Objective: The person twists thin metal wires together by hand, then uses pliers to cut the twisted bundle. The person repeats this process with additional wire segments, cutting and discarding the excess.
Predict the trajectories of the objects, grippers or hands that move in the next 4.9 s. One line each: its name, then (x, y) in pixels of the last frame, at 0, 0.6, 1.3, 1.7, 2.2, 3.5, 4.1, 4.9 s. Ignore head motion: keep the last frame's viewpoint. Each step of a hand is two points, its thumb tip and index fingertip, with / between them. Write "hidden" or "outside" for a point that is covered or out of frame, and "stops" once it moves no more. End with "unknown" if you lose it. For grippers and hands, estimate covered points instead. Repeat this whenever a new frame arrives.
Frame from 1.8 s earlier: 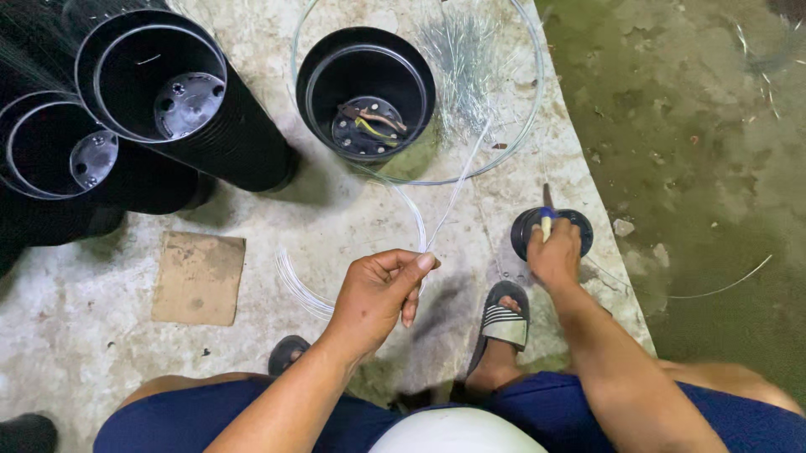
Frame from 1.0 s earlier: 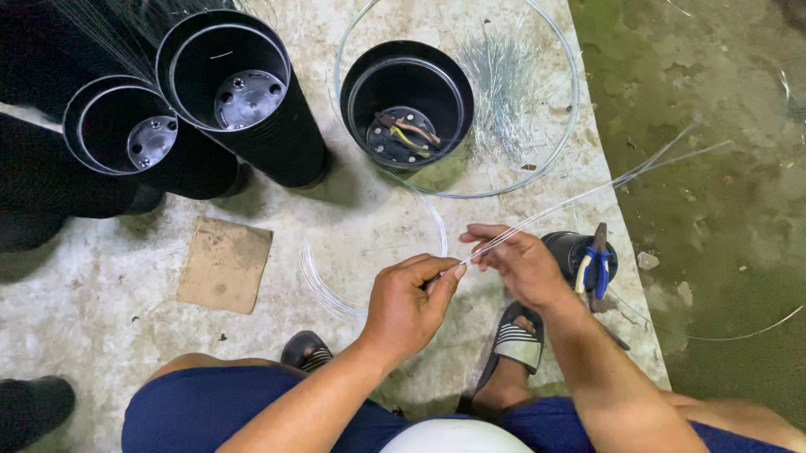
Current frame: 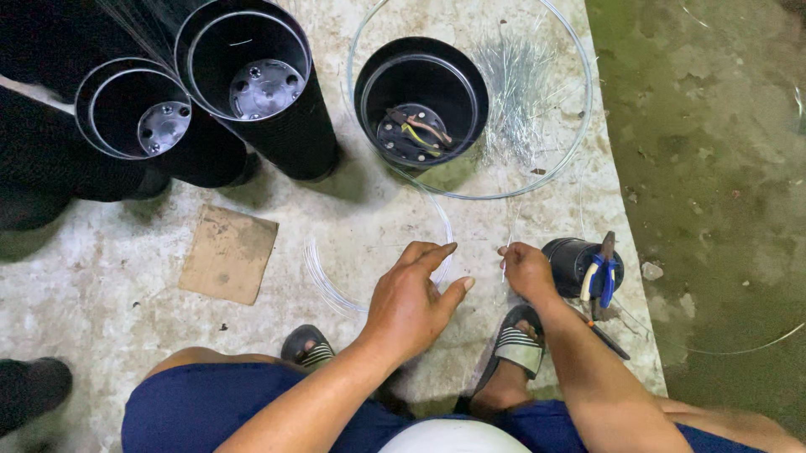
long thin silver wire: hidden hidden (456, 272) (463, 270) (473, 261) (542, 245) (571, 217) (471, 282)
left hand: (468, 285)/(454, 251) (458, 263)/(437, 225) (438, 275)/(420, 239) (426, 281)/(409, 249) (427, 286)/(416, 259) (432, 272)/(431, 270) (341, 245)/(337, 228) (355, 227)/(371, 218)
right hand: (507, 250)/(502, 254) (496, 208)/(493, 212) (448, 278)/(460, 286) (461, 273)/(464, 282) (467, 265)/(471, 274) (535, 261)/(532, 254) (553, 257)/(549, 240) (481, 297)/(473, 275)

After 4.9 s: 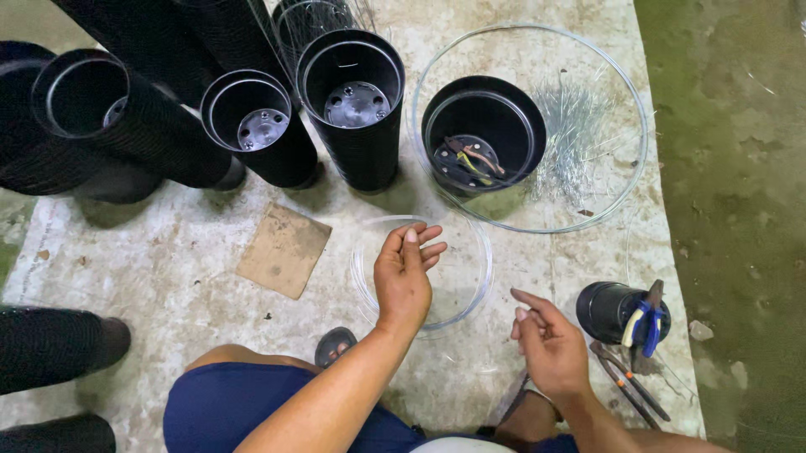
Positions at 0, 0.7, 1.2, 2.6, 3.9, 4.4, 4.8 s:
long thin silver wire: (514, 302) (510, 320) (458, 387) (491, 279) (480, 317) (482, 316) (488, 310)
left hand: (411, 234)/(425, 228) (402, 231)/(414, 228) (435, 240)/(444, 235) (485, 285)/(488, 283) (433, 259)/(446, 257) (393, 263)/(405, 258) (386, 268)/(397, 270)
right hand: (520, 319)/(513, 297) (512, 322)/(506, 304) (471, 367)/(458, 365) (503, 303)/(506, 265) (531, 344)/(538, 336) (566, 349)/(578, 342) (569, 351)/(582, 342)

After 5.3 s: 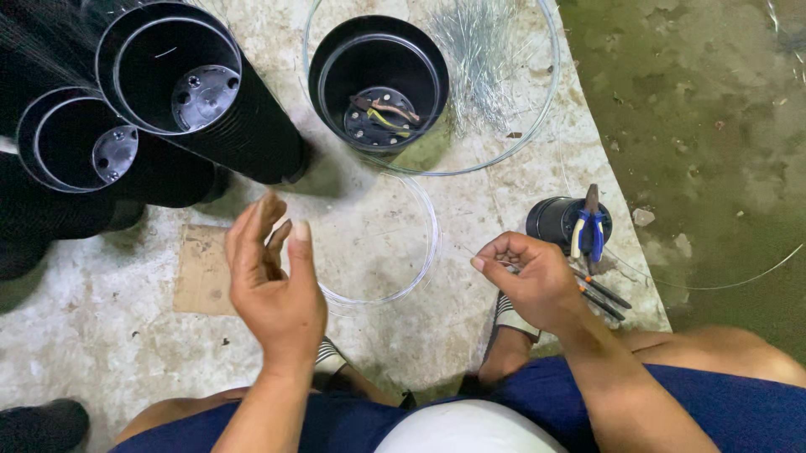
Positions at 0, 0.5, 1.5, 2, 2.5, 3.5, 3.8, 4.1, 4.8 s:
long thin silver wire: (397, 249) (386, 247) (353, 232) (384, 217) (398, 238) (396, 218) (383, 333) (394, 220) (396, 319)
left hand: (298, 237)/(276, 213) (429, 284)/(428, 269) (428, 282)/(430, 281) (427, 288)/(425, 286) (434, 289)/(425, 304) (437, 300)/(431, 312) (439, 295)/(436, 314) (431, 299)/(425, 300) (436, 299)/(435, 311)
right hand: (478, 264)/(479, 263) (444, 281)/(445, 282) (451, 287)/(447, 289) (446, 285)/(443, 287) (442, 302)/(447, 299) (451, 299)/(445, 296) (455, 319)/(448, 299) (459, 298)/(451, 293) (452, 305)/(450, 296)

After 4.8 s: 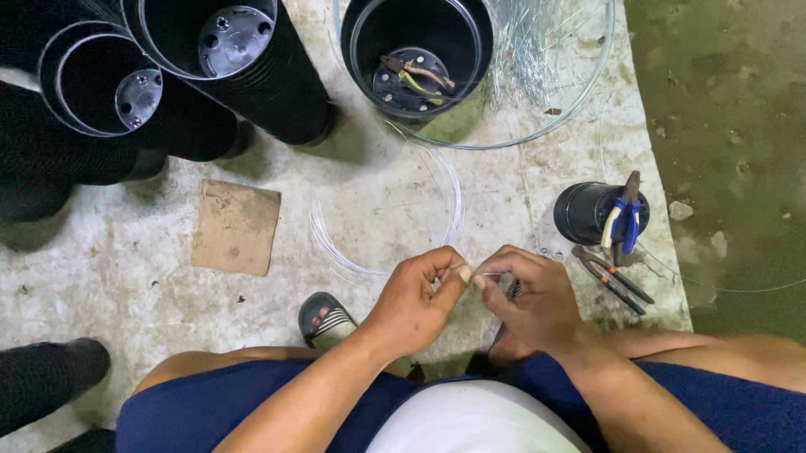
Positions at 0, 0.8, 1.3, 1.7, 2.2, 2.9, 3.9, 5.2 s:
long thin silver wire: (422, 296) (440, 289) (444, 299) (444, 286) (411, 252) (411, 247) (404, 239) (419, 256)
straight thin silver wire: hidden hidden hidden hidden hidden (503, 130) (625, 164) (452, 234)
left hand: (467, 279)/(463, 291) (471, 280)/(475, 250) (479, 279)/(487, 270) (483, 276)/(496, 272) (443, 227)/(453, 212) (445, 226)/(455, 214) (434, 217)/(445, 207) (453, 240)/(462, 231)
right hand: (482, 286)/(480, 277) (492, 269)/(494, 261) (509, 265)/(507, 267) (517, 255)/(509, 262) (540, 148)/(530, 147) (494, 111)/(494, 108) (676, 115)/(692, 112) (485, 218)/(479, 215)

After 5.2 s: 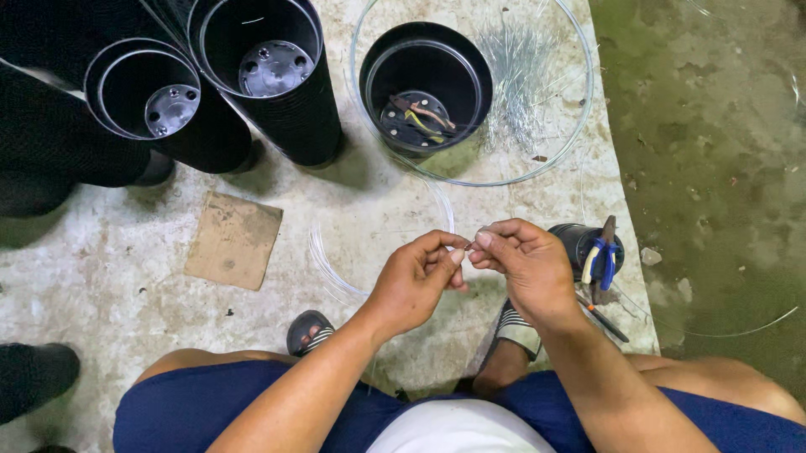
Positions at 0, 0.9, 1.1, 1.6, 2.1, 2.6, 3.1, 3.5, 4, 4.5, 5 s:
long thin silver wire: (428, 271) (430, 275) (431, 275) (432, 283) (432, 283) (432, 283) (432, 280) (429, 275) (428, 271) (431, 279) (442, 298)
straight thin silver wire: (460, 252) (439, 269) (437, 271) (436, 281) (435, 282) (435, 282) (434, 278) (432, 274) (430, 270) (433, 278) (444, 298)
left hand: (462, 256)/(470, 249) (454, 258)/(459, 247) (459, 260)/(461, 250) (470, 275)/(475, 273) (470, 273)/(476, 276) (468, 278)/(469, 274) (465, 274)/(465, 268) (462, 271)/(466, 272) (451, 261)/(455, 262) (461, 278)/(460, 274) (470, 306)/(476, 300)
right hand: (489, 238)/(483, 236) (481, 244)/(484, 248) (501, 249)/(487, 241) (492, 260)/(484, 257) (496, 262)/(490, 259) (491, 265)/(490, 260) (489, 261)/(486, 255) (483, 265)/(483, 258) (466, 275)/(468, 265) (485, 281)/(483, 268) (489, 285)/(485, 290)

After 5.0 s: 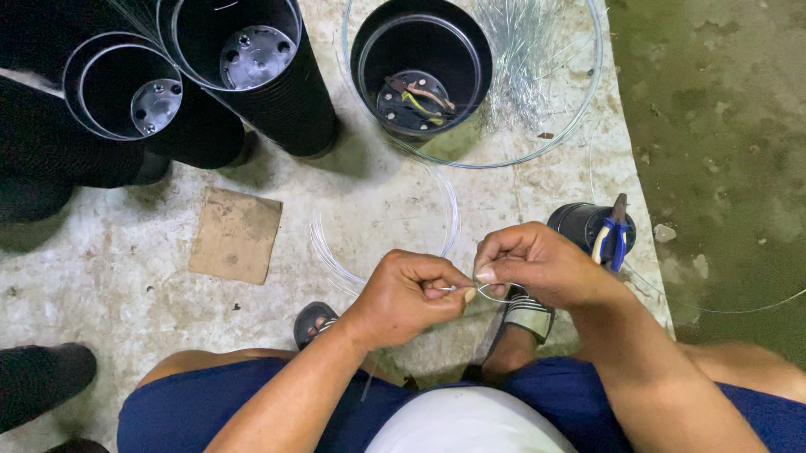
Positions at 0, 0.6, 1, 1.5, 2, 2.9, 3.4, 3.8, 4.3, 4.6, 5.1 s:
long thin silver wire: (437, 289) (423, 263) (423, 263) (431, 280) (432, 282) (427, 266) (429, 273) (432, 289) (426, 272) (427, 277) (437, 301)
straight thin silver wire: (438, 289) (424, 262) (424, 262) (432, 280) (434, 282) (428, 265) (430, 272) (433, 289) (427, 272) (428, 277) (438, 301)
left hand: (465, 298)/(471, 292) (451, 259)/(452, 255) (452, 256)/(452, 252) (461, 284)/(465, 282) (461, 288)/(464, 289) (451, 261)/(454, 253) (457, 269)/(453, 266) (460, 294)/(463, 294) (455, 273)/(453, 278) (455, 277)/(452, 275) (466, 300)/(457, 296)
right hand: (486, 275)/(481, 280) (465, 267)/(463, 260) (467, 265)/(469, 260) (481, 268)/(478, 267) (484, 272)/(483, 282) (468, 268)/(474, 259) (476, 270)/(477, 263) (481, 276)/(476, 279) (474, 275)/(479, 262) (474, 275)/(477, 265) (484, 300)/(483, 299)

